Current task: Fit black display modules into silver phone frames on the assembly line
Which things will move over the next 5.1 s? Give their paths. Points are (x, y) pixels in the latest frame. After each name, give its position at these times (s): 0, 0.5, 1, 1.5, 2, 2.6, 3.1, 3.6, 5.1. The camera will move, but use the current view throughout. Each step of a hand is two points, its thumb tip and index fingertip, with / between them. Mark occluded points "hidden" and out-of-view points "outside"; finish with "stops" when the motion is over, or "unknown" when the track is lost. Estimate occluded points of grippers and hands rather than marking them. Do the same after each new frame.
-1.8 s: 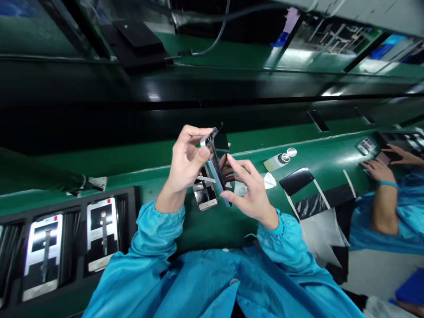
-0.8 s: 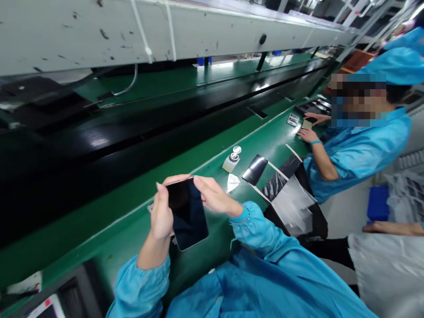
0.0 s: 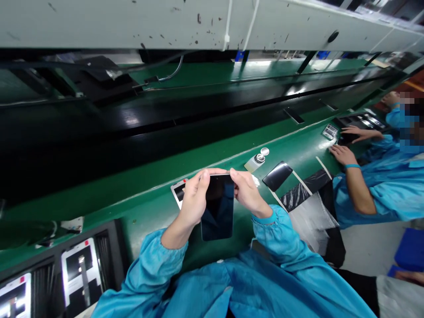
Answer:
silver phone with black display fitted: (217, 208) (182, 184) (185, 181) (202, 163) (208, 145) (212, 135) (221, 135) (242, 129) (242, 129)
black display module with flex cable: (278, 176) (278, 176) (278, 176) (278, 176) (278, 176) (278, 176) hidden hidden (252, 207)
black display module with flex cable: hidden hidden hidden (313, 162) (313, 162) (296, 164) (287, 170) (298, 168) (252, 204)
left hand: (211, 166)/(223, 175) (152, 145)/(177, 149) (151, 149)/(173, 151) (183, 149)/(181, 148) unknown
right hand: (226, 166)/(228, 187) (212, 204)/(217, 223) (201, 207)/(207, 224) (194, 193)/(197, 206) (268, 177)/(268, 184) (289, 162)/(289, 164) (274, 177)/(281, 182) (273, 173)/(282, 181) (246, 197)/(248, 176)

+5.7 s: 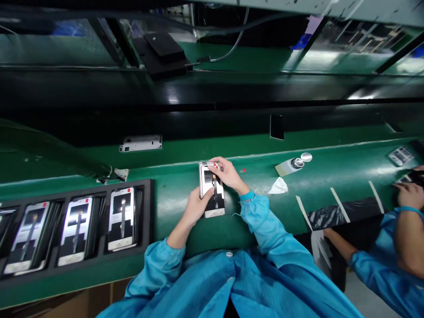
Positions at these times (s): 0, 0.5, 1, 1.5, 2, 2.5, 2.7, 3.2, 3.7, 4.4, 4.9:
black display module with flex cable: (213, 190) (214, 188) (224, 183) (232, 167) (213, 148) (203, 141) (211, 149) (257, 170) stops
silver phone frame: (141, 143) (141, 143) (141, 143) (141, 143) (141, 143) (141, 143) (141, 143) (141, 143) (184, 137) (196, 182) (195, 197)
left hand: (218, 187)/(215, 189) (211, 187)/(201, 203) (213, 173)/(205, 186) (237, 170)/(229, 181) (218, 139)/(209, 156) (205, 131)/(196, 150) (212, 132)/(208, 145) (217, 146)/(209, 125) (183, 147)/(174, 127) (150, 159)/(186, 133) (142, 167)/(187, 139)
right hand: (206, 166)/(208, 164) (213, 175)/(222, 178) (224, 174)/(234, 181) (237, 163)/(238, 156) (250, 157)/(253, 165) (243, 166)/(248, 171) (256, 160)/(252, 166) (260, 175)/(251, 171) (269, 173)/(250, 171) (269, 174)/(253, 171) (268, 174)/(254, 172)

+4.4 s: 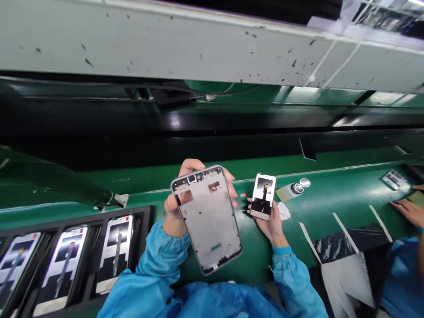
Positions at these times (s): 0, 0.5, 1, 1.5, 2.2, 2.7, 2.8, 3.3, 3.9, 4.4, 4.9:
black display module with flex cable: (263, 196) (263, 197) (263, 197) (265, 198) (274, 188) (267, 195) (256, 195) (250, 193) (248, 189) (228, 187) (230, 183)
silver phone frame: (207, 219) (208, 235) (207, 216) (197, 192) (203, 185) (202, 182) (203, 183) (204, 182) (206, 187) (205, 203) (223, 195)
left hand: (168, 199)/(199, 172) (163, 208)/(202, 180) (162, 180)/(195, 163) (157, 154)/(184, 142) (178, 159)/(191, 143) (173, 157)/(187, 142) (178, 158)/(190, 144) (177, 162)/(191, 146) (198, 171)/(200, 151) (222, 189)/(220, 163) (225, 191)/(223, 162)
right hand: (272, 200)/(256, 197) (271, 200)/(256, 198) (272, 200)/(258, 199) (268, 203)/(257, 200) (266, 238)/(261, 198) (262, 251)/(264, 201) (255, 246)/(261, 199) (254, 238)/(257, 196) (247, 230)/(247, 190) (229, 222)/(234, 182) (227, 218)/(230, 186)

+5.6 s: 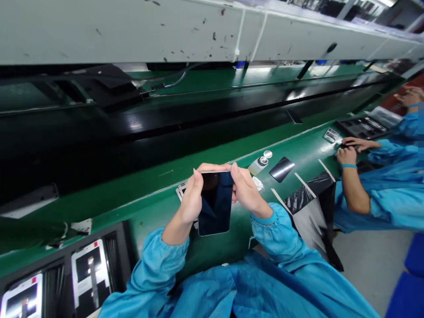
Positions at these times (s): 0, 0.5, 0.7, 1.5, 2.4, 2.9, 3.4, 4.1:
black display module with flex cable: (215, 203) (223, 212) (219, 205) (189, 183) (176, 184) (170, 185) (165, 183) (162, 186)
silver phone frame: (215, 203) (223, 212) (219, 205) (189, 183) (176, 184) (170, 185) (165, 183) (162, 186)
left hand: (195, 167)/(221, 175) (212, 179)/(230, 182) (220, 173)/(228, 178) (148, 148)/(172, 152) (123, 158)/(150, 151) (133, 168)/(143, 156) (123, 168)/(135, 155) (122, 171)/(136, 156)
right hand: (231, 165)/(205, 170) (229, 177)/(236, 198) (222, 170)/(222, 187) (209, 198)/(226, 216) (204, 218)/(206, 245) (193, 241)/(204, 250) (204, 228)/(198, 260) (194, 248)/(203, 258)

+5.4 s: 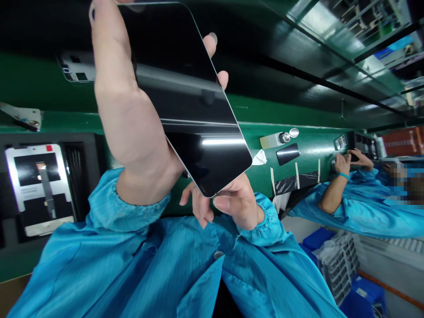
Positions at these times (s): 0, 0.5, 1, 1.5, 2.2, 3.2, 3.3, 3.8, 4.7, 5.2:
black display module with flex cable: (186, 99) (188, 101) (187, 92) (198, 105) (187, 97) hidden hidden hidden (246, 126) (239, 123)
silver phone frame: (186, 99) (188, 101) (187, 92) (198, 105) (187, 97) (244, 118) (249, 134) (250, 141) (252, 125) (248, 122)
left hand: (100, 7)/outside (119, 79)/(153, 13) outside outside (60, 7)/outside (248, 153)/(267, 72) (245, 168)/(271, 98) (233, 153)/(264, 108) (255, 143)/(270, 95) (260, 155)/(268, 89)
right hand: (208, 208)/(206, 218) (216, 196)/(200, 227) (243, 166)/(220, 193) (221, 174)/(214, 203) (214, 198)/(208, 216) (242, 196)/(266, 143) (258, 198)/(289, 134) (267, 174)/(265, 176) (266, 167)/(278, 160) (255, 176)/(255, 164)

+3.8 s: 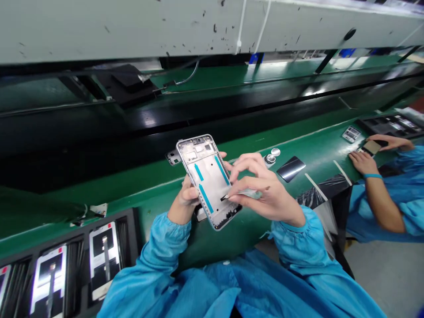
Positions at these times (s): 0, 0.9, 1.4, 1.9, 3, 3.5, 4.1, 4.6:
black display module with flex cable: hidden (202, 174) (197, 175) (195, 170) (172, 151) (167, 147) (196, 160) (195, 155)
silver phone frame: (209, 181) (207, 172) (201, 172) (212, 168) (208, 137) (255, 161) (237, 169) (248, 171)
left hand: (197, 193)/(221, 155) (204, 183)/(215, 150) (203, 190)/(209, 151) (214, 175)/(217, 150) (180, 156)/(190, 149) (182, 153)/(194, 147) (212, 162)/(211, 144) (206, 153)/(202, 142)
right hand: (225, 198)/(226, 200) (232, 193)/(234, 186) (224, 202)/(221, 194) (236, 193)/(235, 163) (206, 181)/(221, 140) (207, 197)/(217, 162) (210, 205)/(219, 172) (233, 204)/(232, 176)

